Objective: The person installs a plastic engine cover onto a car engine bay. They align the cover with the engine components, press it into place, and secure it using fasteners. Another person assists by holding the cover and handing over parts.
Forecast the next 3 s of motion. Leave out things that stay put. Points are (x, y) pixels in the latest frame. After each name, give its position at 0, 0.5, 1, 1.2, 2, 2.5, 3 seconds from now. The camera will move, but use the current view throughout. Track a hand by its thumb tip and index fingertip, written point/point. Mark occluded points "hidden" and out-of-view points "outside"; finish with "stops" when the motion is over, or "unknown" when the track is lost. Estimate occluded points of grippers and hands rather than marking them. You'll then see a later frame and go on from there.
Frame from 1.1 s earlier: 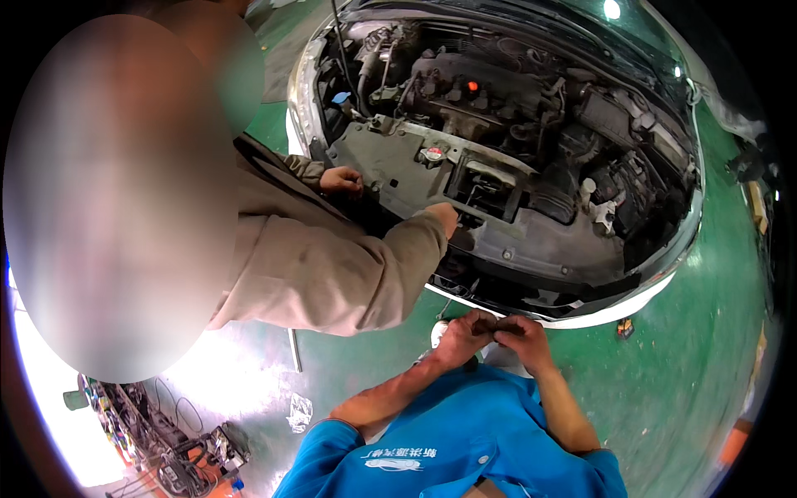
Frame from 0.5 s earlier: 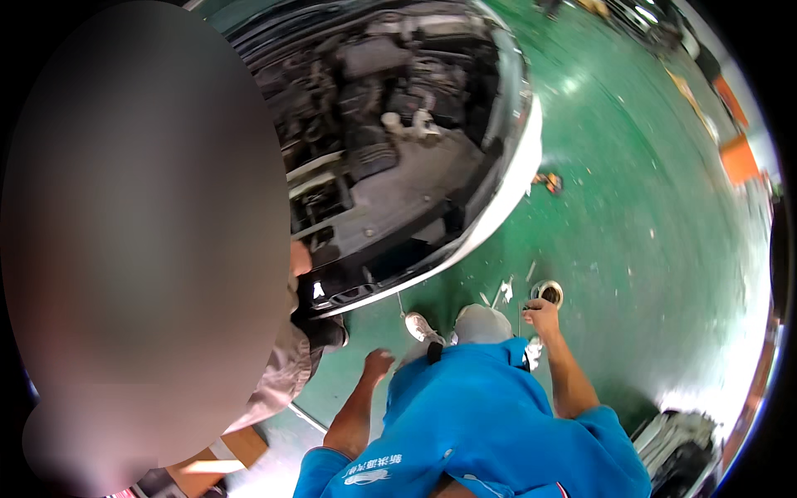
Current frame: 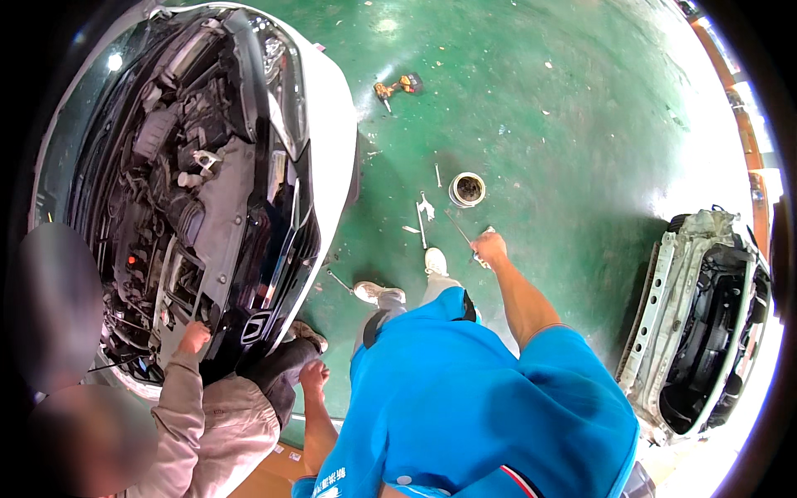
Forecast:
left hand: (321, 363)/(323, 364) (365, 363)/(365, 360) (379, 353)/(381, 352) (379, 344)/(381, 344) (352, 350)/(353, 358) (342, 352)/(341, 362) (347, 367)/(350, 369)
right hand: (474, 249)/(478, 247) (475, 229)/(481, 231) (469, 234)/(473, 237) (461, 208)/(462, 208) (435, 239)/(435, 237) (430, 253)/(433, 253) (343, 245)/(343, 237)

